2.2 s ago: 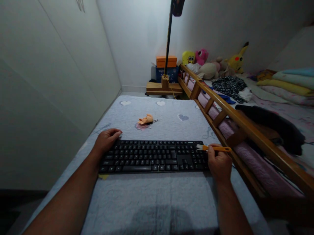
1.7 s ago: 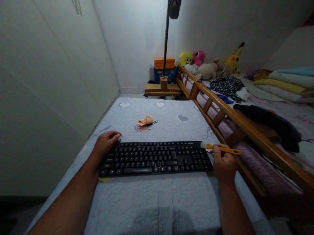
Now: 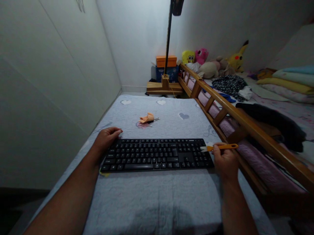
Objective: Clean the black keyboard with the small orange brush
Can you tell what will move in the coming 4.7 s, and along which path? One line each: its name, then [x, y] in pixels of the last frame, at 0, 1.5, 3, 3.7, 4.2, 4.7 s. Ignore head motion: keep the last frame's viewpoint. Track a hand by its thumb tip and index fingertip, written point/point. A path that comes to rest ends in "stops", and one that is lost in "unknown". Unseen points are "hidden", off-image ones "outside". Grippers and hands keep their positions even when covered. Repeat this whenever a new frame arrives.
small orange brush: [219, 148] [230, 150] [221, 149] [214, 149] [229, 149] [231, 148]
right hand: [215, 145]/[213, 147] [223, 147]/[220, 149] [217, 147]/[215, 148] [210, 147]/[208, 148] [224, 146]/[220, 148] [224, 145]/[221, 146]

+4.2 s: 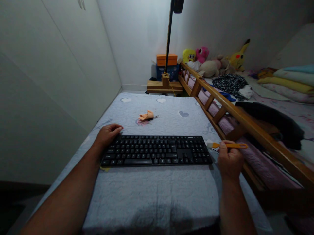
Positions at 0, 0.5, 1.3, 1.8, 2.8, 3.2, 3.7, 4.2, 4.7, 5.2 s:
small orange brush: [227, 146] [229, 145] [221, 148] [221, 150] [215, 152] [219, 152] [228, 153] [219, 152] [227, 153] [216, 152]
right hand: [222, 143]/[219, 145] [222, 142]/[220, 143] [216, 146]/[214, 147] [216, 147]/[214, 149] [211, 150]/[209, 152] [215, 149]/[212, 151] [222, 149]/[219, 151] [214, 149]/[212, 152] [222, 149]/[219, 151] [213, 150]/[210, 152]

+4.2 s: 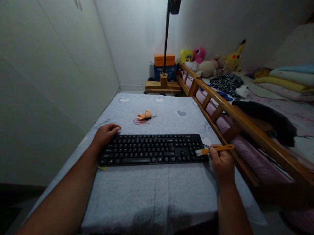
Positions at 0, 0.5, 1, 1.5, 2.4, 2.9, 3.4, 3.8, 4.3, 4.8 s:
small orange brush: [215, 149] [223, 150] [212, 150] [210, 152] [227, 152] [217, 152] [227, 152] [227, 152] [228, 152] [216, 147]
right hand: [211, 147]/[209, 149] [218, 146]/[215, 148] [209, 147]/[207, 150] [206, 149]/[204, 151] [221, 148]/[218, 150] [213, 148]/[211, 150] [222, 148]/[219, 149] [222, 148]/[219, 149] [223, 149]/[220, 149] [211, 144]/[209, 145]

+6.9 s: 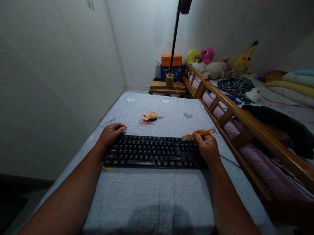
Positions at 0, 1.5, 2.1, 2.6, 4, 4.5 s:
small orange brush: [198, 134] [200, 135] [201, 135] [198, 138] [203, 137] [201, 140]
right hand: [194, 133]/[193, 136] [195, 133]/[194, 136] [198, 133]/[196, 135] [195, 135]/[194, 138] [199, 134]/[198, 137] [198, 137]/[197, 141]

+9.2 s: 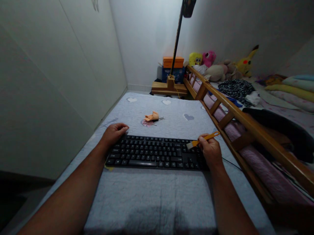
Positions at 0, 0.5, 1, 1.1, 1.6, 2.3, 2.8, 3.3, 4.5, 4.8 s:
small orange brush: [203, 140] [202, 139] [200, 142] [201, 141] [200, 142] [199, 143] [200, 143] [205, 151] [205, 153] [205, 154]
right hand: [200, 137]/[199, 140] [199, 137]/[197, 140] [197, 139]/[196, 143] [198, 138]/[196, 142] [196, 140]/[195, 144] [196, 140]/[195, 145] [197, 140]/[197, 145] [201, 147]/[201, 151] [201, 149]/[201, 153] [202, 150]/[202, 154]

